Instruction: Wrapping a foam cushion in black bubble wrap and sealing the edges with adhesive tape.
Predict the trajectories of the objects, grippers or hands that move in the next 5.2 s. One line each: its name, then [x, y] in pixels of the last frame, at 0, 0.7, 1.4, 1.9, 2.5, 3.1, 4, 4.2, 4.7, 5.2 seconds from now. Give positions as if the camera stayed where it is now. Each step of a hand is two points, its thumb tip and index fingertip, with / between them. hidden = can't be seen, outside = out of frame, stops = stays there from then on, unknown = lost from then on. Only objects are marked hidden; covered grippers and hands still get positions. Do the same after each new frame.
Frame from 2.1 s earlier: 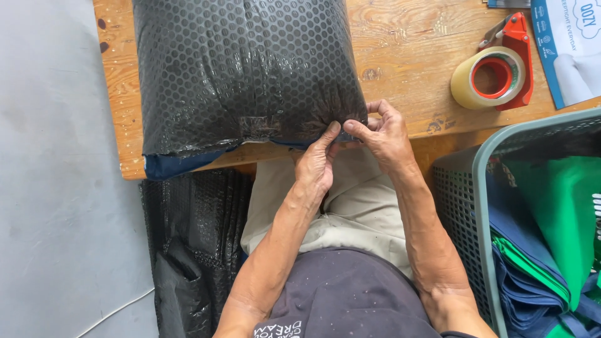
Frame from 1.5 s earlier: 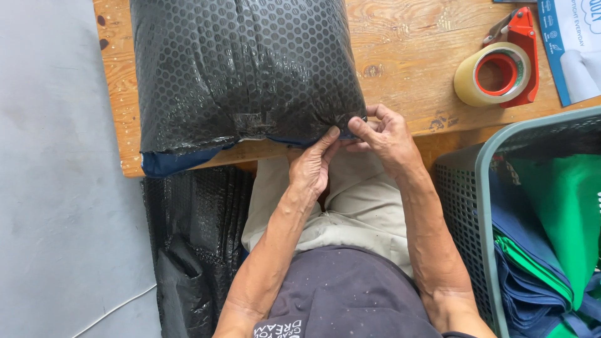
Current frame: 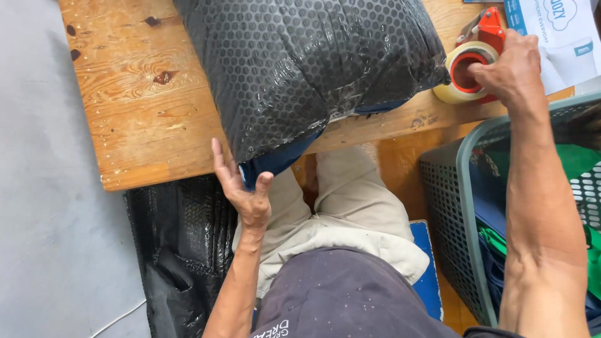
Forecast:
cushion wrapped in black bubble wrap: [310, 56] [319, 83] stops
red tape dispenser with clear tape roll: [472, 66] [375, 192] [356, 203] [365, 207] [362, 209] [360, 191] [387, 204] [515, 115] [493, 68] [493, 68]
strip of clear adhesive tape: hidden hidden hidden [316, 194] [314, 195] [335, 190] [400, 177] [374, 171] [343, 178] [328, 183]
left hand: [267, 174]/[215, 143] [316, 171]/[343, 168] [331, 189]/[325, 175] [299, 183]/[301, 177] [290, 187]/[296, 183] [342, 190]/[343, 160] [371, 187]/[353, 140] [330, 177]/[321, 141] [272, 183]/[300, 163] [268, 187]/[304, 175]
right hand: [473, 67]/[496, 46] [395, 190]/[381, 172] [377, 199]/[357, 180] [385, 207]/[356, 189] [376, 207]/[349, 191] [368, 207]/[363, 193] [375, 210]/[380, 168] [528, 124]/[532, 79] [504, 46]/[570, 19] [343, 198]/[330, 194]

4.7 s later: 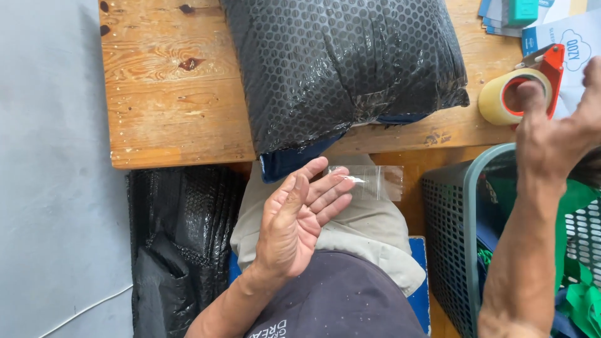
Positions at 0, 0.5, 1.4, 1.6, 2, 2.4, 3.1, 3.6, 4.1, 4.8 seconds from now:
cushion wrapped in black bubble wrap: [343, 56] [343, 56] [344, 73] [348, 72] [350, 70] [345, 68] [352, 64] [350, 54] [348, 55] [346, 61]
strip of clear adhesive tape: [368, 182] [353, 185] [300, 223] [299, 213] [294, 190] [292, 199] [283, 186] [316, 123] [333, 99] [313, 108]
left hand: [300, 178]/[325, 163] [292, 182]/[326, 176] [267, 165]/[251, 144] [269, 157]/[257, 143] [270, 150]/[262, 152] [255, 137]/[248, 113] [264, 138]/[272, 133] [267, 145]/[270, 129] [276, 140]/[278, 124] [277, 147]/[274, 131]
right hand: [530, 79]/[597, 61] [368, 201]/[354, 197] [291, 233]/[293, 203] [286, 224]/[292, 196] [282, 200]/[292, 172] [277, 215]/[290, 177] [284, 182]/[287, 157] [308, 116]/[282, 107] [329, 103]/[287, 109] [308, 109]/[279, 122]

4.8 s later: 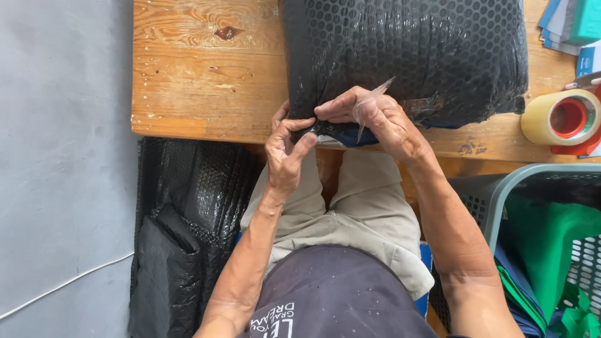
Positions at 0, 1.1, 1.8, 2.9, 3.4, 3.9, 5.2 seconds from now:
cushion wrapped in black bubble wrap: [404, 56] [408, 61] [409, 62] [412, 62] [413, 70] [419, 73] [417, 76]
strip of clear adhesive tape: [370, 101] [375, 115] [360, 138] [368, 108] [340, 183] [343, 172] [342, 156]
left hand: [314, 136]/[312, 119] [294, 137]/[312, 118] [314, 128]/[319, 122] [326, 137]/[330, 123] [332, 133]/[338, 125] [341, 131]/[347, 124] [335, 140]/[348, 130]
right hand: [369, 102]/[327, 111] [377, 117]/[334, 119] [363, 139]/[330, 135] [368, 114]/[336, 115] [348, 180]/[343, 166] [348, 171]/[345, 157] [343, 147]/[343, 141]

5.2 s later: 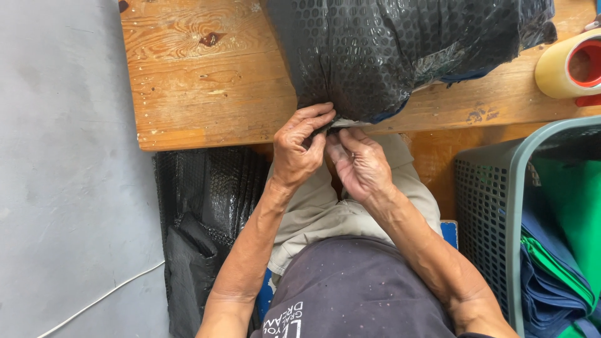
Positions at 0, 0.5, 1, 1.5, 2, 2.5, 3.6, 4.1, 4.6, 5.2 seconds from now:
cushion wrapped in black bubble wrap: [404, 45] [399, 38] [400, 37] [399, 34] [390, 18] stops
strip of clear adhesive tape: [342, 143] [339, 146] [341, 136] [341, 135] [333, 131] [328, 123] [318, 115] [320, 117] [317, 111] [317, 111]
left hand: [327, 127]/[337, 115] [319, 142]/[336, 122] [326, 133]/[333, 126] [327, 133]/[332, 126] [332, 135]/[328, 130] [331, 127]/[316, 133] [318, 111]/[288, 111] [318, 128]/[317, 121] [315, 105]/[305, 99] [305, 107]/[304, 102]
right hand: [341, 133]/[341, 126] [346, 132]/[339, 126] [348, 149]/[352, 129] [340, 150]/[359, 128] [342, 131]/[340, 136] [332, 110]/[358, 96] [317, 114]/[350, 45] [326, 98]/[347, 51] [324, 101]/[349, 54] [322, 121]/[365, 60]

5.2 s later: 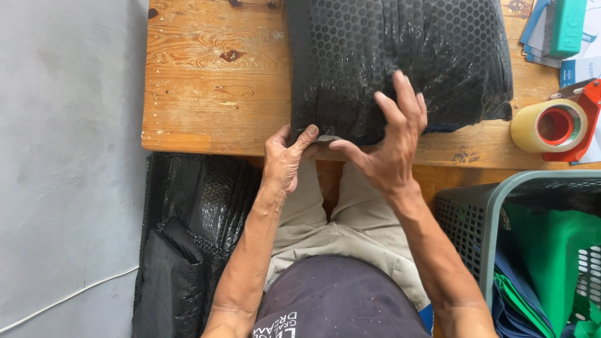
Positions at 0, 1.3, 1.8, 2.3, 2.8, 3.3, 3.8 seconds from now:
cushion wrapped in black bubble wrap: [399, 62] [404, 61] [405, 61] [404, 59] [399, 58] [392, 56] [388, 55]
strip of clear adhesive tape: [324, 133] [318, 132] [320, 133] [319, 133] [313, 129] [319, 125] [315, 122]
left hand: [315, 128]/[313, 124] [309, 121]/[316, 122] [310, 130]/[310, 133] [319, 130]/[304, 122] [303, 130]/[292, 120] [324, 126]/[304, 114] [330, 124]/[326, 126]
right hand: [332, 142]/[377, 95] [322, 119]/[318, 137] [327, 128]/[320, 141] [331, 132]/[316, 144] [479, 47]/[527, 21] [461, 59]/[495, 32] [454, 63]/[489, 37]

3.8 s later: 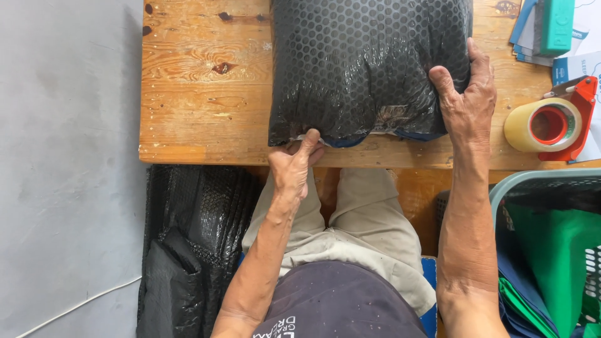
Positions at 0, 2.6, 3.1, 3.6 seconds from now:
cushion wrapped in black bubble wrap: [370, 64] [365, 32] outside [341, 147]
left hand: [317, 133]/[315, 134] outside [148, 26]/[147, 1] [175, 211]/[140, 177]
right hand: [436, 69]/[469, 41] outside unknown

